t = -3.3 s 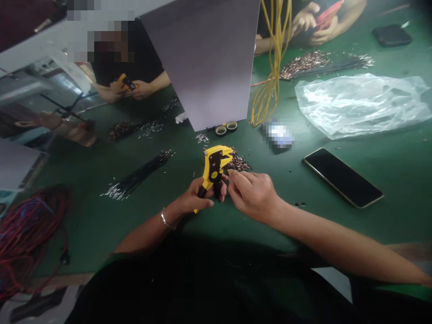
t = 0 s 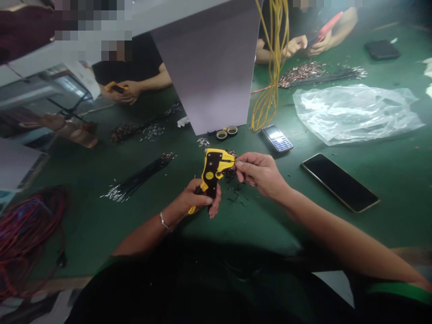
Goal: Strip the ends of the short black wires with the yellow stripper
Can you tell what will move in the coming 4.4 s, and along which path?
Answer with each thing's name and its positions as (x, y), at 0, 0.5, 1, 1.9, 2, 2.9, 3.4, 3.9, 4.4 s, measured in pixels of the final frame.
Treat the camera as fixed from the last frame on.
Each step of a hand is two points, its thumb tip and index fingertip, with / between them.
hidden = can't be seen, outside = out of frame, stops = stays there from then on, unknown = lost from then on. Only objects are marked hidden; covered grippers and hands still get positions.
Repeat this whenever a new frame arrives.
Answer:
yellow and black wire stripper: (211, 171) (212, 171) (211, 169) (195, 161) (196, 162) (218, 175) (239, 184) (260, 179) (254, 194)
left hand: (214, 203)/(219, 195) (216, 203)/(219, 196) (215, 200)/(217, 192) (209, 186)/(209, 177) (210, 186)/(209, 177) (239, 205)/(229, 188) (253, 213)/(249, 193) (208, 159)/(213, 157) (212, 156)/(215, 154)
right hand: (236, 163)/(236, 168) (236, 164)/(235, 169) (235, 171)/(232, 166) (212, 200)/(215, 187) (206, 205)/(210, 181) (218, 217)/(225, 177) (229, 214)/(232, 188) (245, 199)/(239, 181) (242, 211)/(237, 202)

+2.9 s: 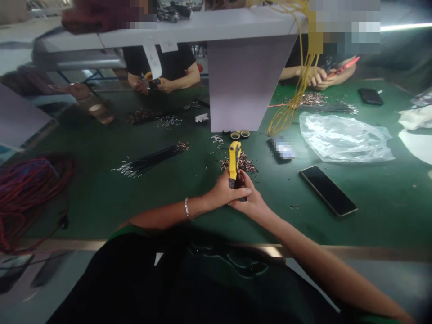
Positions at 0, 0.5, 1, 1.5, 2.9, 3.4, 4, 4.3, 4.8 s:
yellow and black wire stripper: (234, 164) (252, 174) (270, 171) (263, 184) (262, 185) (260, 177) (249, 173) (247, 173) (246, 174)
left hand: (250, 190)/(242, 177) (262, 197)/(259, 183) (221, 152)/(226, 151) (222, 152)/(225, 151) (217, 165)/(221, 160) (220, 156)/(221, 156) (222, 157)/(224, 161) stops
right hand: (228, 200)/(237, 169) (239, 198)/(243, 178) (255, 187)/(251, 172) (250, 197)/(246, 190) (250, 205)/(243, 191) (253, 202)/(241, 186) (247, 198)/(233, 182) (244, 197)/(230, 183) (242, 198)/(231, 188)

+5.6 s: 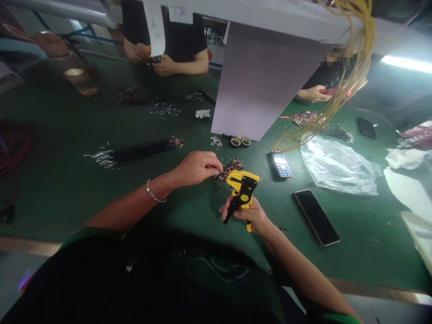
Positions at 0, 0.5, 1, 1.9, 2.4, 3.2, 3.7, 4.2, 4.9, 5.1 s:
yellow and black wire stripper: (244, 192) (245, 193) (244, 195) (244, 197) (250, 192) (266, 181) (265, 182) (267, 182) (258, 184) (258, 184)
short black wire: (225, 174) (224, 173) (225, 175) (225, 178) (223, 171) (229, 182) (232, 192) (231, 187) (241, 186) (242, 186)
left hand: (218, 171)/(221, 175) (218, 171)/(221, 176) (219, 173)/(221, 177) (221, 175)/(222, 179) (218, 169)/(219, 173) (226, 180)/(227, 185) (229, 189)/(231, 196) (228, 185)/(228, 191) (236, 181)/(235, 190) (238, 183)/(237, 192)
right hand: (232, 216)/(228, 207) (235, 219)/(229, 210) (231, 212)/(230, 211) (226, 208)/(231, 211) (231, 205)/(232, 203) (244, 197)/(243, 188) (242, 198)/(244, 191) (241, 197)/(245, 189) (239, 203)/(238, 191) (239, 203)/(238, 192)

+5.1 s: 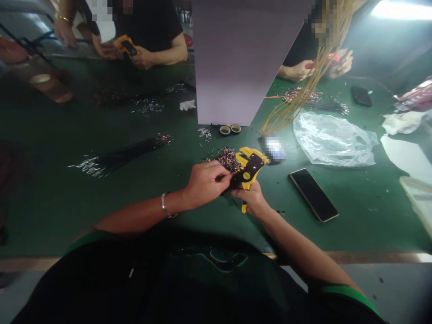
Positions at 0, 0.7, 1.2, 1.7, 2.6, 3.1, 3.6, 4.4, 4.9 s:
yellow and black wire stripper: (248, 171) (248, 171) (247, 172) (245, 173) (245, 173) (248, 171) (243, 177) (241, 178) (240, 179)
short black wire: (232, 176) (232, 177) (232, 178) (232, 179) (231, 180) (223, 167) (219, 162) (220, 165) (220, 166)
left hand: (226, 173)/(227, 182) (228, 175)/(228, 183) (226, 177)/(226, 185) (226, 178)/(226, 186) (225, 178)/(226, 185) (218, 168)/(221, 172) (216, 161)/(217, 165) (218, 165)/(219, 167) (219, 168)/(219, 169)
right hand: (231, 193)/(229, 182) (230, 190)/(228, 185) (226, 188)/(230, 187) (226, 187)/(232, 191) (227, 184)/(233, 193) (229, 185)/(233, 186) (229, 199)/(227, 192) (229, 202)/(225, 195) (228, 202)/(225, 196)

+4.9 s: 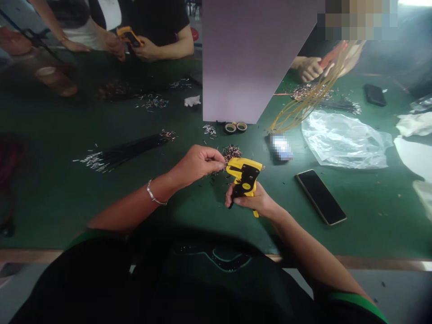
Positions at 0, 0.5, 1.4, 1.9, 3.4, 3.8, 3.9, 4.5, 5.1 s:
yellow and black wire stripper: (246, 179) (245, 179) (243, 182) (241, 179) (269, 167) (270, 168) (269, 166) (264, 165) (249, 167)
short black wire: (225, 165) (225, 165) (225, 164) (222, 164) (233, 182) (231, 179) (230, 181) (227, 169) (223, 158)
left hand: (225, 166)/(225, 167) (224, 167)/(224, 168) (221, 165)/(223, 167) (220, 164)/(222, 166) (227, 179)/(230, 186) (223, 178)/(226, 184) (223, 179)/(226, 185) (224, 168)/(225, 171) (219, 159)/(221, 162)
right hand: (233, 202)/(230, 196) (231, 200)/(232, 197) (225, 197)/(232, 198) (224, 195)/(233, 197) (242, 183)/(246, 178) (242, 182)/(248, 178) (242, 181)/(248, 177) (242, 180)/(246, 176) (237, 190)/(233, 176)

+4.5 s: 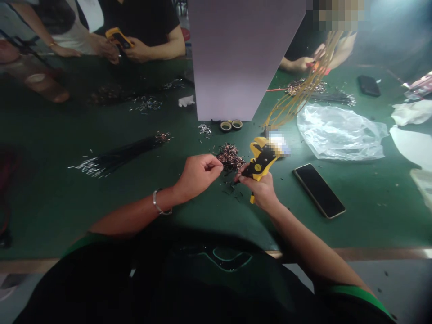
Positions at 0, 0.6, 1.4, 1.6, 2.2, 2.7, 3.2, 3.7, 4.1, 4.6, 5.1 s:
yellow and black wire stripper: (261, 162) (245, 165) (242, 163) (242, 162) (245, 163) (246, 163) (246, 163) (248, 163) stops
short black wire: (223, 167) (218, 157) (224, 152) (226, 154) (228, 158) (225, 156) (227, 155) (229, 158) (227, 157) (221, 154) (232, 168)
left hand: (220, 167)/(221, 170) (215, 158)/(217, 161) (219, 154)/(223, 158) (223, 156)/(227, 157) (226, 159)/(228, 162) (222, 156)/(222, 160) (224, 160)/(227, 157) (227, 161)/(227, 161) (224, 160)/(226, 160) (219, 157)/(221, 160) (226, 169)/(228, 173)
right hand: (239, 178)/(243, 173) (234, 189)/(230, 174) (231, 182)/(229, 173) (233, 179)/(229, 175) (235, 185)/(229, 170) (237, 187)/(229, 168) (238, 188)/(229, 169) (240, 189)/(230, 170) (240, 189)/(231, 169) (240, 187)/(232, 168) (238, 187)/(232, 175)

